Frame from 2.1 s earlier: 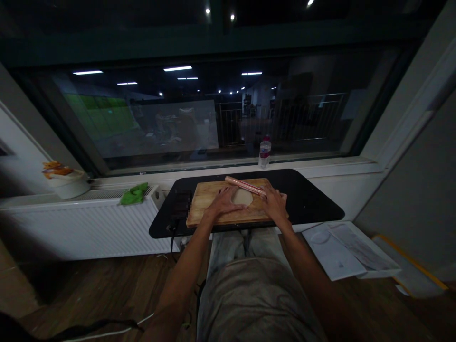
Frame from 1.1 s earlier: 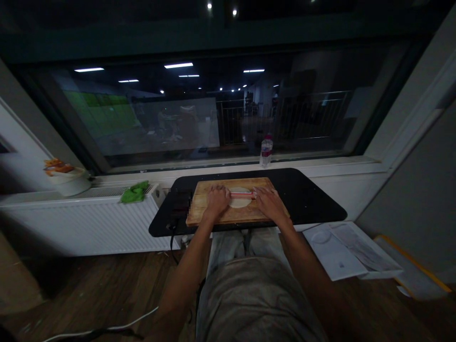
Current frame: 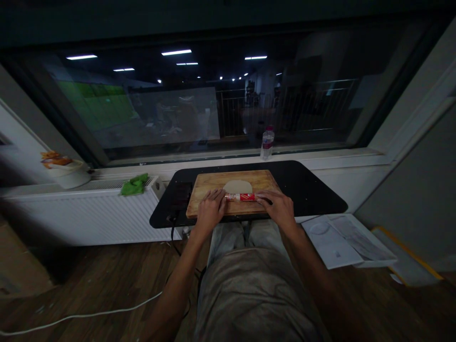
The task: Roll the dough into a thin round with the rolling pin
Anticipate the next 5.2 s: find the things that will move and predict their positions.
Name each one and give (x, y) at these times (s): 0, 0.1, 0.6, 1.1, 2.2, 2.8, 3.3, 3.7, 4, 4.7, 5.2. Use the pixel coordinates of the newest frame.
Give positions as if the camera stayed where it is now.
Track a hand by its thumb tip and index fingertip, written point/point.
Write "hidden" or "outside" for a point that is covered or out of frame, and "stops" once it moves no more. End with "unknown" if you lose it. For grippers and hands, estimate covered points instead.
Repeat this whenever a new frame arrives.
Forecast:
wooden rolling pin with red and white label: (242, 197) (241, 197) (240, 188) (240, 190) (241, 191) (239, 187) (240, 176) (243, 171) (243, 171) (241, 173) (242, 180)
left hand: (224, 198)/(228, 192) (224, 198)/(228, 192) (226, 183)/(228, 182) (226, 188)/(227, 189) (227, 194)/(228, 190) (225, 187)/(222, 184) (229, 183)/(224, 180) (250, 196)/(240, 186) (241, 196)/(241, 188) (243, 195)/(239, 179) (222, 177)/(225, 174)
right hand: (258, 196)/(254, 195) (258, 196)/(255, 194) (253, 179)/(251, 175) (253, 180)/(252, 175) (252, 179)/(250, 173) (249, 179)/(246, 179) (252, 179)/(251, 176) (256, 175)/(254, 170) (255, 176)/(253, 171) (254, 177)/(251, 173) (251, 182)/(247, 176)

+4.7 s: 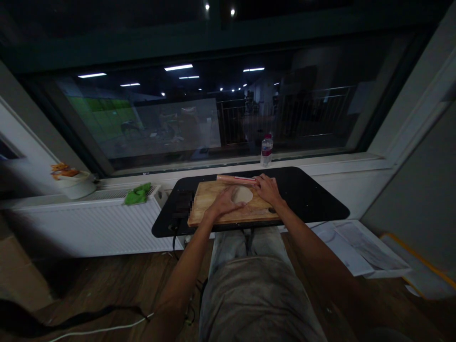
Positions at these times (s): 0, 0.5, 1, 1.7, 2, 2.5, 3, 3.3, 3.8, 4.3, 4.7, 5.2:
wooden rolling pin with red and white label: (242, 181) (242, 187) (238, 190) (240, 191) (240, 196) (242, 199) (242, 202) (242, 201) (240, 194) (242, 194) stops
left hand: (244, 203)/(240, 186) (223, 185)/(226, 182) (224, 186)/(227, 179) (226, 193)/(229, 185) (227, 192)/(228, 189) (227, 195)/(227, 195) (227, 199)/(228, 193) (227, 198)/(229, 193) (228, 186)/(226, 185) (229, 190)/(226, 192) stops

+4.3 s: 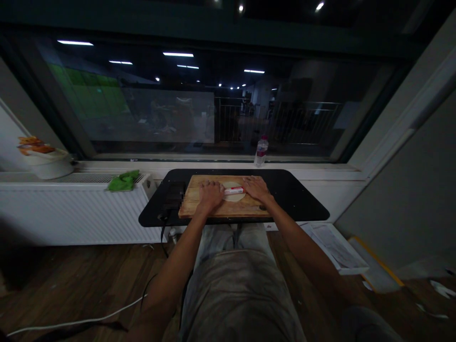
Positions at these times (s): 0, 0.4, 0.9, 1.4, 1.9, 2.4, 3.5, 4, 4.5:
right hand: (245, 183)/(243, 181) (248, 186)/(247, 184) (249, 188)/(250, 189) (243, 179)/(243, 180) (246, 182)/(246, 183) (251, 188)/(250, 188) (251, 191)/(250, 189) (249, 184)/(247, 185) (246, 179)/(244, 180)

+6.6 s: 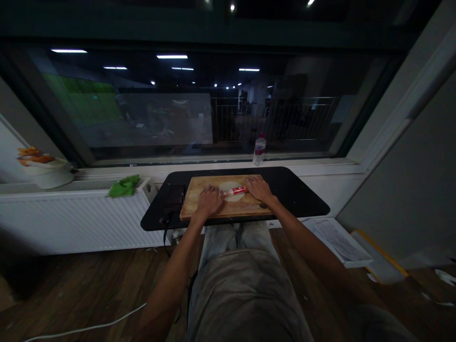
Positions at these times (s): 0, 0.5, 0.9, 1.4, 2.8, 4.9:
wooden rolling pin with red and white label: (234, 191) (235, 194) (236, 195) (231, 184) (232, 178) (229, 179)
left hand: (220, 191)/(220, 192) (221, 193)/(221, 194) (222, 195)/(222, 195) (210, 183)/(209, 177) (232, 196)/(229, 182) (218, 178)/(220, 177)

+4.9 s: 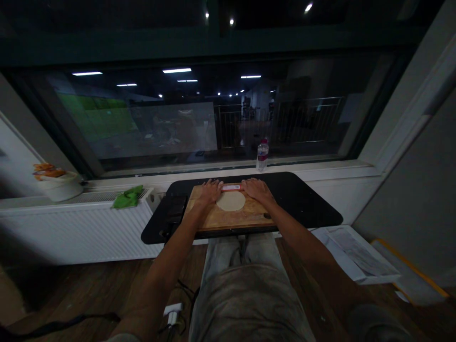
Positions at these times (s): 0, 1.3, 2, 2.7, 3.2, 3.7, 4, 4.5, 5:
wooden rolling pin with red and white label: (232, 187) (232, 201) (233, 204) (232, 207) stops
left hand: (220, 186)/(222, 184) (216, 198)/(220, 200) (215, 206)/(219, 204) (217, 209)/(220, 208) stops

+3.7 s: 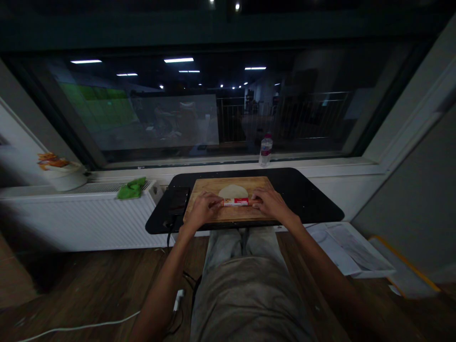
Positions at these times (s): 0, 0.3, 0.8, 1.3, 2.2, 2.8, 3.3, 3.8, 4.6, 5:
wooden rolling pin with red and white label: (234, 202) (235, 202) (235, 203) (235, 203) (235, 194) (235, 196) (234, 202) (234, 196) stops
left hand: (221, 203)/(224, 202) (222, 203)/(224, 202) (221, 205)/(224, 204) (222, 204)/(224, 203) (216, 187)/(217, 179) (216, 194)/(219, 191) (215, 196)/(219, 192) (216, 192)/(220, 185) (218, 190)/(220, 184) unknown
right hand: (255, 204)/(251, 201) (254, 201)/(251, 202) (252, 203)/(247, 202) (252, 202)/(247, 200) (251, 186)/(250, 178) (252, 190)/(254, 189) (252, 198)/(255, 194) (250, 189)/(250, 186) (244, 179)/(242, 174) (247, 186)/(246, 173)

